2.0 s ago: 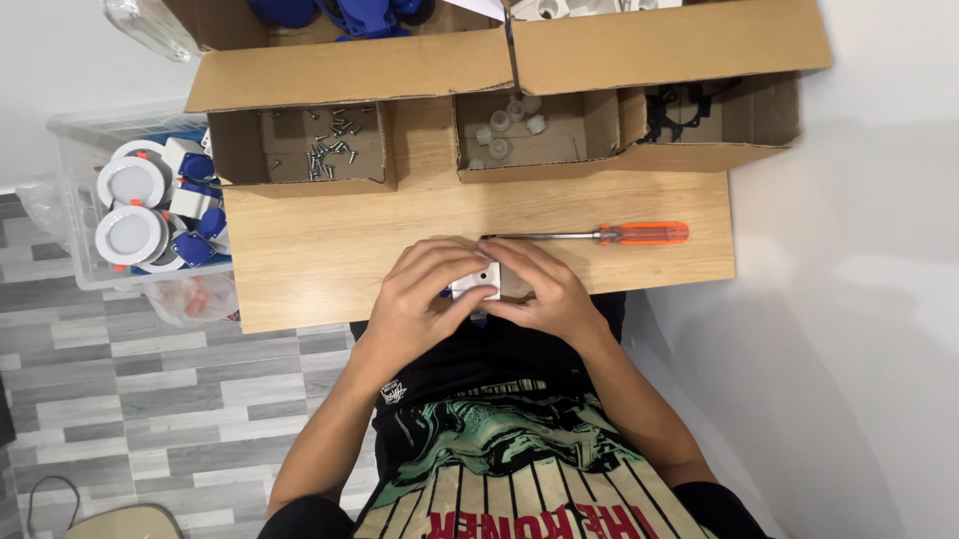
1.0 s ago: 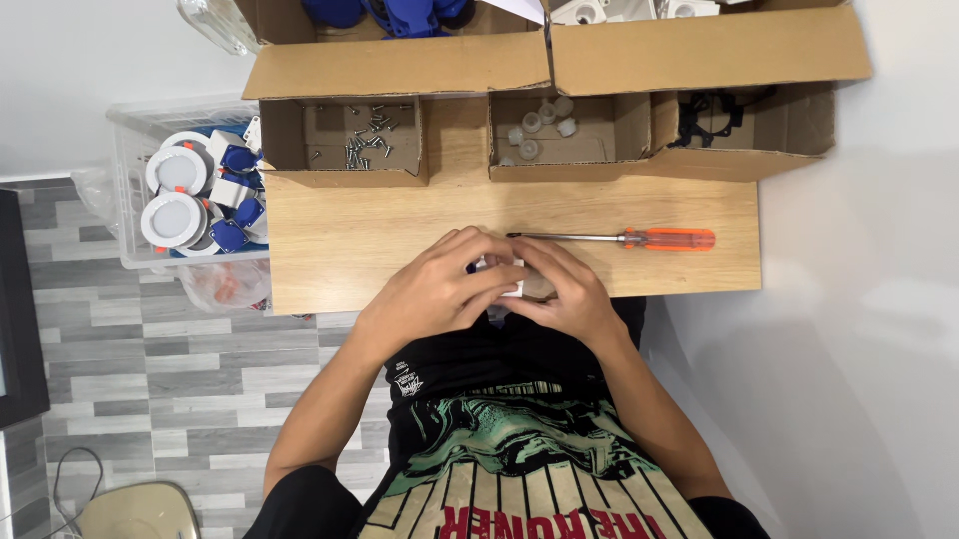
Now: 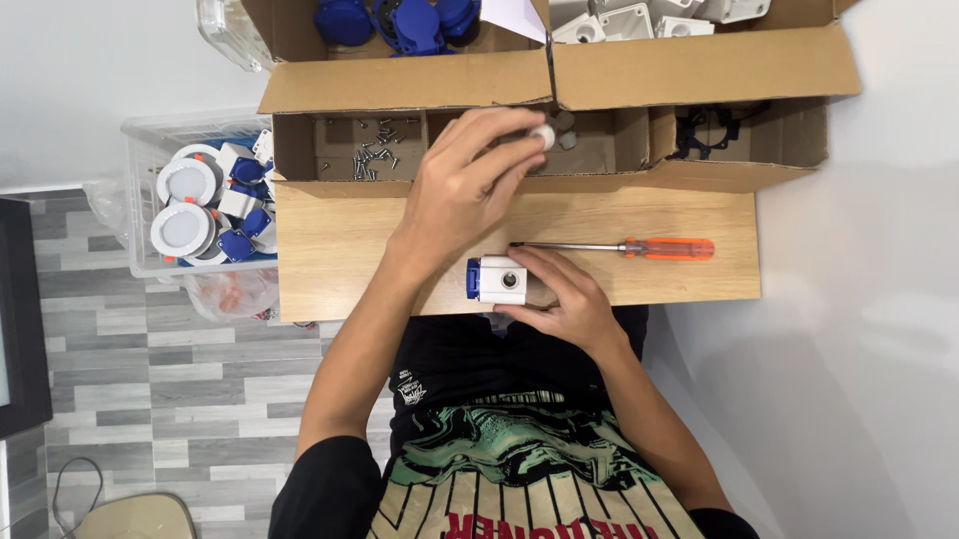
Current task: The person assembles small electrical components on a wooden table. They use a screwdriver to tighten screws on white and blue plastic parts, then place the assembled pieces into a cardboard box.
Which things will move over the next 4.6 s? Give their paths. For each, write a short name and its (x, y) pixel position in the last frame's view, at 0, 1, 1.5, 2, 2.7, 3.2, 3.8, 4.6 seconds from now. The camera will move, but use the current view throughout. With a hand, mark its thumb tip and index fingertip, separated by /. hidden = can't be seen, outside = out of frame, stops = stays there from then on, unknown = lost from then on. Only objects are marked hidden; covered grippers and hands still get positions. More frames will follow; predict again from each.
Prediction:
white and blue plastic socket: (498, 280) (490, 281) (457, 265) (482, 260) (487, 256) stops
orange-handled screwdriver: (626, 249) (627, 251) (646, 261) (652, 289) (634, 285) stops
left hand: (544, 152)/(550, 150) (477, 303)/(522, 296) (456, 302)/(469, 244) (500, 288)/(477, 243) (509, 280)/(480, 236) stops
right hand: (499, 302)/(511, 250) (657, 268)/(681, 232) (696, 272)/(711, 262) (723, 288)/(721, 281) (704, 288)/(701, 281) (677, 295)/(677, 293) (664, 310)/(680, 304) (667, 307)/(677, 290)

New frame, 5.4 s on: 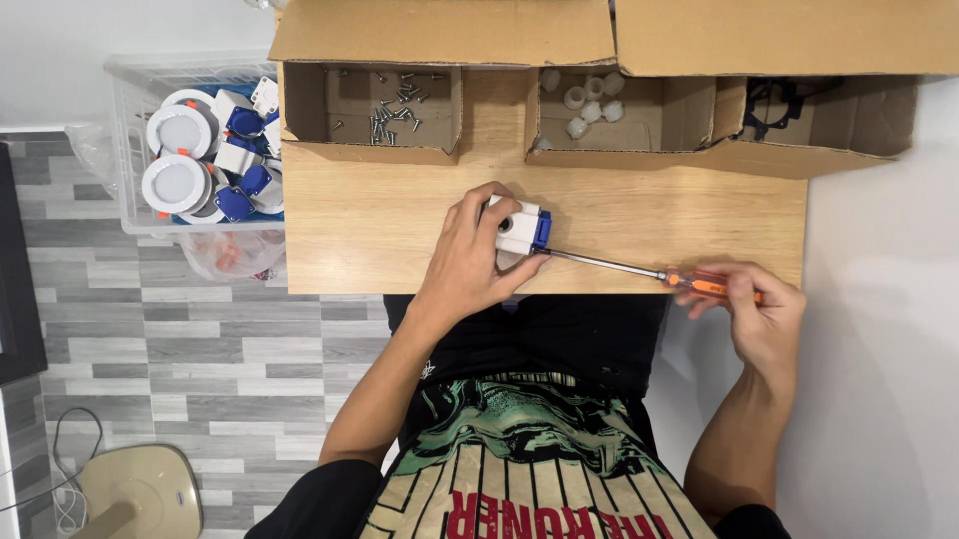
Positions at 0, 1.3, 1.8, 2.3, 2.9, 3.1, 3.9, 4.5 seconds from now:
right hand: (731, 273)/(700, 274) (720, 271)/(701, 274) (705, 308)/(725, 299) (710, 300)/(719, 289) (717, 290)/(713, 282) (706, 307)/(723, 295) (698, 309)/(714, 276) (700, 312)/(717, 272)

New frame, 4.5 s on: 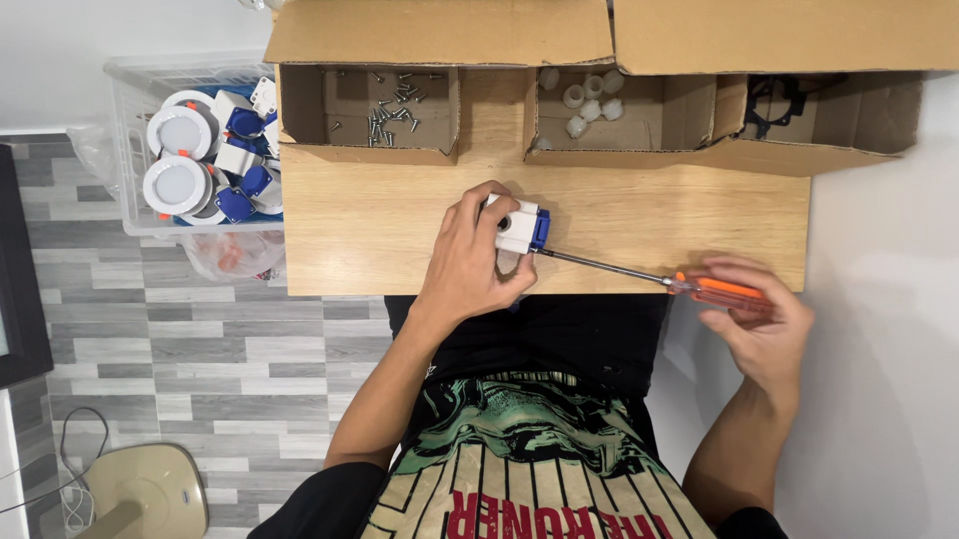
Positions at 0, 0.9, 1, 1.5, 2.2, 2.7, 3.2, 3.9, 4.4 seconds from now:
white and blue plastic socket: (521, 226) (522, 224) (520, 221) (522, 227) (521, 227) (517, 245) stops
orange-handled screwdriver: (671, 281) (687, 284) (691, 288) (704, 288) (720, 264) (691, 268) (682, 282) (670, 281) (664, 283)
left hand: (527, 260)/(514, 206) (554, 275)/(550, 243) (552, 273)/(556, 261) (501, 214)/(509, 212) (548, 265)/(529, 186) (541, 276)/(525, 235) (549, 273)/(540, 229) stops
right hand: (700, 311)/(717, 271) (719, 314)/(743, 302) (723, 317)/(746, 305) (742, 320)/(766, 307) (758, 298)/(776, 287) (745, 294)/(754, 283) (743, 297)/(746, 289) (734, 289)/(730, 285) (720, 276)/(705, 309)

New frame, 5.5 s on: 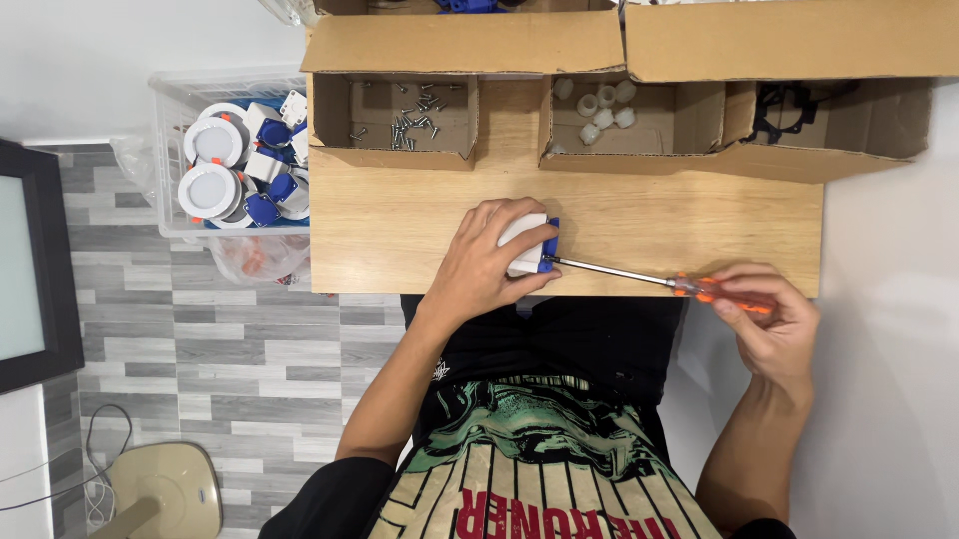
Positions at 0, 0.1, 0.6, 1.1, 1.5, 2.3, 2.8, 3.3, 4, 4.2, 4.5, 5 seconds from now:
right hand: (716, 301)/(728, 289) (714, 306)/(731, 295) (715, 299)/(718, 291) (725, 292)/(709, 282) (701, 320)/(719, 306) (733, 298)/(705, 286) (705, 319)/(727, 297) (712, 308)/(723, 298) (704, 311)/(723, 298) (729, 289)/(707, 282) (708, 309)/(722, 298) (705, 312)/(718, 302)

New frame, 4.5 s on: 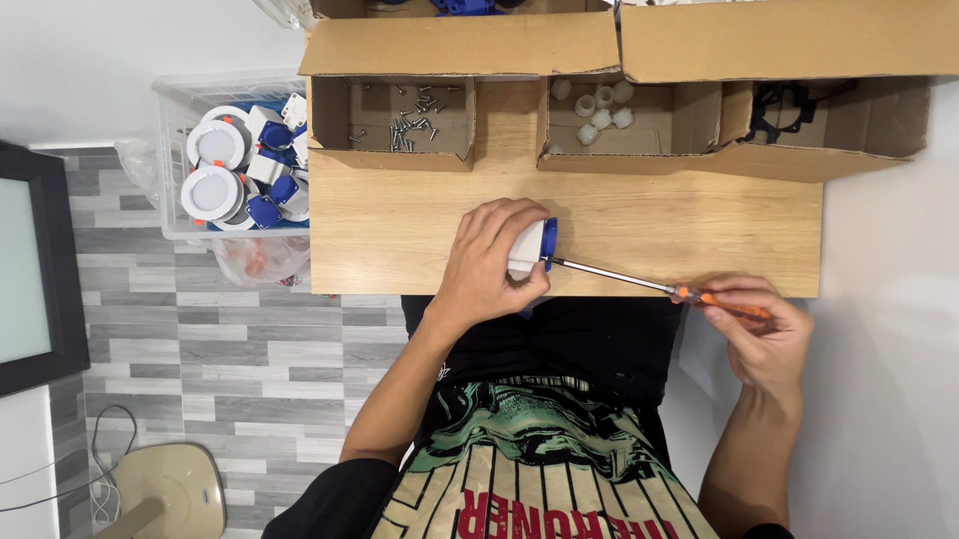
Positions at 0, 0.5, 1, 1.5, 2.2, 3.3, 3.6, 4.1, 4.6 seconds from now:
orange-handled screwdriver: (674, 290) (672, 290) (674, 296) (694, 292) (706, 292) (696, 282) (687, 292) (681, 297) (673, 304)
left hand: (540, 265)/(544, 215) (542, 265)/(544, 215) (541, 264)/(543, 216) (559, 259)/(556, 244) (424, 120)/(414, 123) (558, 263)/(543, 229) (558, 270)/(540, 254) stops
right hand: (706, 311)/(720, 300) (703, 314)/(716, 303) (708, 314)/(717, 302) (730, 319)/(748, 314) (744, 317)/(762, 313) (764, 303)/(762, 288) (759, 311)/(752, 296) (750, 310)/(742, 295) (729, 312)/(716, 304)

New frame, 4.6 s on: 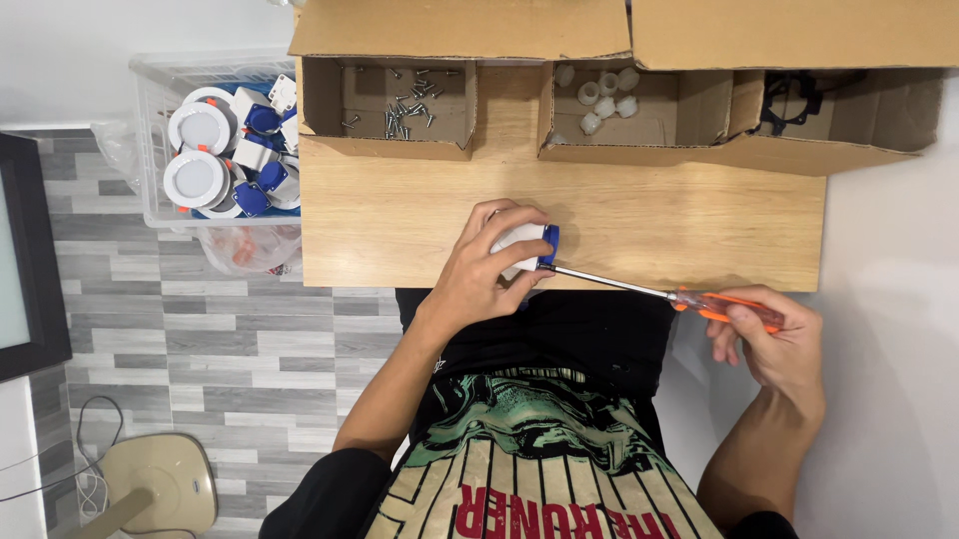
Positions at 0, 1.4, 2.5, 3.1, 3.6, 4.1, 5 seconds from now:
left hand: (556, 269)/(548, 251) (552, 267)/(547, 253) (554, 269)/(547, 253) (554, 271)/(547, 253) (536, 271)/(547, 254) (539, 267)/(544, 251) (543, 264)/(544, 249)
right hand: (731, 307)/(717, 298) (721, 310)/(726, 295) (718, 310)/(730, 292) (717, 315)/(730, 302) (717, 307)/(718, 298) (748, 298)/(721, 291) (716, 318)/(739, 303)

